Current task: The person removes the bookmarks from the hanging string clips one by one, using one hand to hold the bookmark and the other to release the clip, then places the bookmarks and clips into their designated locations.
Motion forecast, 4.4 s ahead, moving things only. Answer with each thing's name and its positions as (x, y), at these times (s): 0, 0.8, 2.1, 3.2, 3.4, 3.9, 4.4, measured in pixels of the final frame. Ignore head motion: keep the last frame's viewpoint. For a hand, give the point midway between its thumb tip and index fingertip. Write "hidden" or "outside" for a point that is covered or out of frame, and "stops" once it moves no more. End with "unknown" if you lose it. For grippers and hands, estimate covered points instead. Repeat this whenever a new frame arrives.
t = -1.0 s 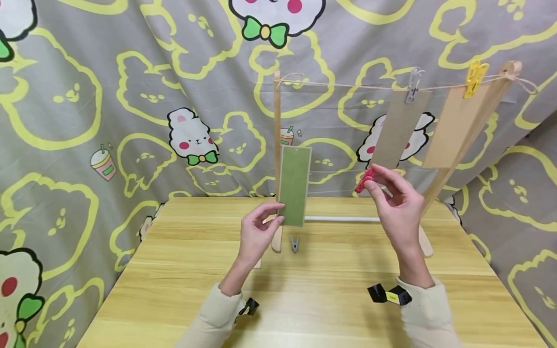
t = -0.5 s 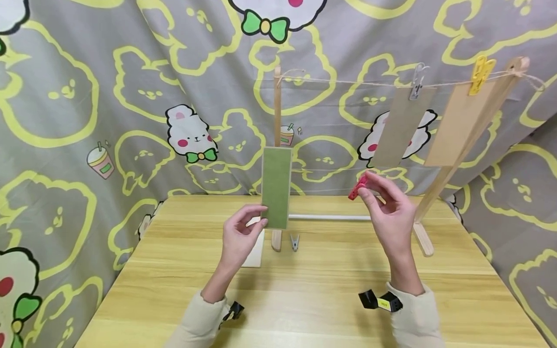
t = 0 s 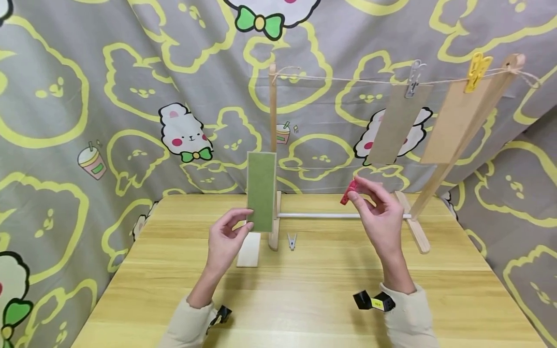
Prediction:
green bookmark: (261, 191) (250, 207) (235, 232) (232, 240) stops
red clothespin: (349, 192) (341, 203) (328, 222) (320, 236) (317, 241) (312, 243) (313, 243)
left hand: (251, 220) (236, 233) (220, 248) (217, 255) stops
right hand: (355, 188) (343, 196) (328, 213) (316, 229) (314, 233) (311, 236) (309, 237)

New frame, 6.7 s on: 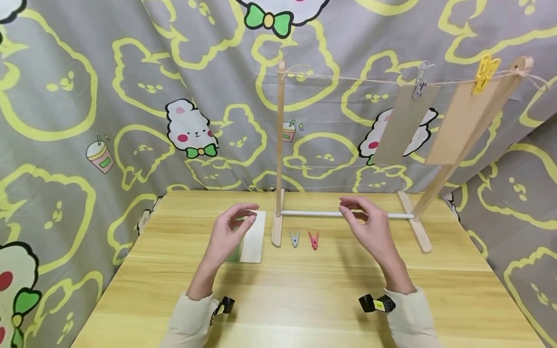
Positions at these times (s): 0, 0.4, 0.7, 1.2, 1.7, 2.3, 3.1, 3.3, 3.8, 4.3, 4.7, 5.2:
left hand: (256, 213) (269, 209) (279, 208) (303, 200) (317, 197) (338, 191) (354, 173) (358, 170) (366, 163) (373, 156) (383, 158) (389, 158)
right hand: (342, 206) (354, 203) (360, 203) (382, 198) (400, 191) (413, 176) (429, 156) (435, 152) (449, 134) (451, 112) (450, 99) (452, 80)

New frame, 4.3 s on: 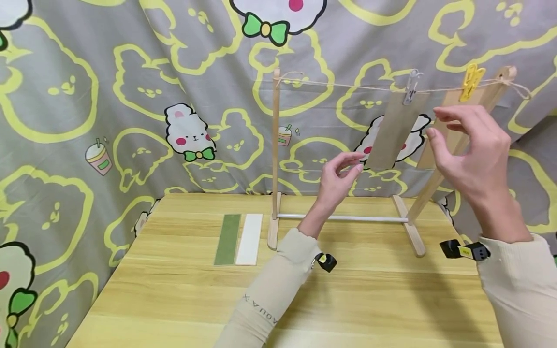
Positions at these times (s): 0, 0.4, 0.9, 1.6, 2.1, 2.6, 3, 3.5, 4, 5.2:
gray bookmark: (395, 130) (395, 130) (395, 130) (397, 134) (396, 136) (396, 138) (393, 135) (390, 137) (379, 146) (353, 166)
gray clothespin: (412, 87) (412, 87) (412, 87) (412, 86) (412, 89) (412, 92) (410, 86) (417, 72) (418, 73) (422, 110)
left hand: (366, 160) (376, 162) (381, 162) (378, 163) (376, 164) (376, 164) (374, 164) (370, 164) (362, 171) (338, 190)
right hand: (439, 118) (437, 106) (439, 88) (428, 71) (421, 64) (420, 71) (420, 64) (435, 47) (436, 51) (443, 100)

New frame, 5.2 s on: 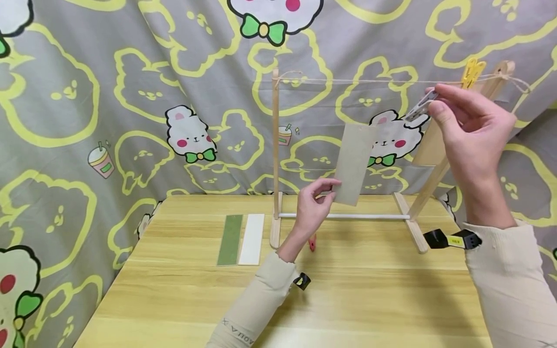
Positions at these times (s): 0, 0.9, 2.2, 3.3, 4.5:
gray bookmark: (353, 163) (336, 177) (293, 188) (258, 205) (227, 216)
gray clothespin: (420, 105) (408, 142) (377, 185) (365, 201) (340, 224)
left hand: (339, 188) (322, 202) (283, 216) (247, 232) (216, 240)
right hand: (441, 95) (428, 135) (393, 183) (373, 196) (340, 216)

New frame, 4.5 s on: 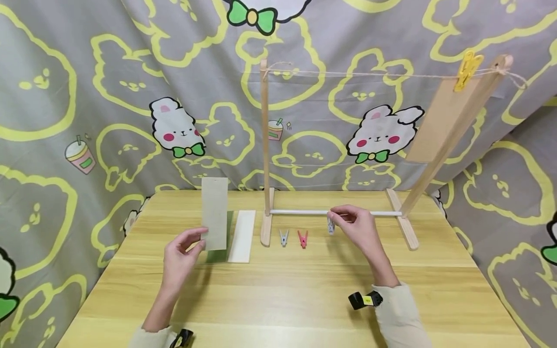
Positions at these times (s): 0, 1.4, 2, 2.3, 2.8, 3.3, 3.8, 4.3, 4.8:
gray bookmark: (215, 214) (200, 226) (196, 231) (196, 237) (197, 238) (201, 239) (196, 240) stops
gray clothespin: (331, 222) (319, 241) stops
left hand: (204, 238) (186, 248) (180, 250) (180, 254) (182, 255) (186, 253) (195, 241) (211, 228) (231, 220)
right hand: (331, 213) (319, 234) (320, 237) (320, 237) (324, 234) (329, 231) (333, 226) (336, 222) (343, 209)

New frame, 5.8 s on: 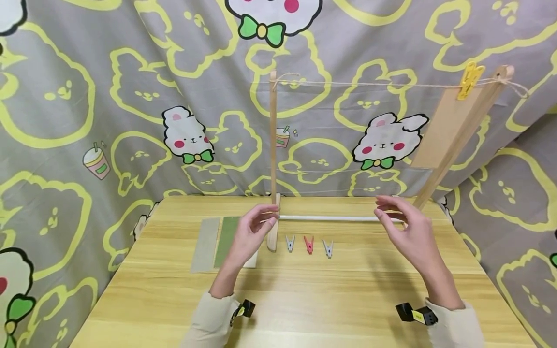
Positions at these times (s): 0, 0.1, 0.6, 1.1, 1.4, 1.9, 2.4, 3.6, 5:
left hand: (277, 215) (281, 214) (306, 208) (335, 201) (351, 193) (369, 182) (392, 174) (421, 161) (430, 160)
right hand: (379, 207) (381, 208) (404, 205) (432, 198) (452, 189) (473, 167) (497, 135) (493, 71) (481, 60)

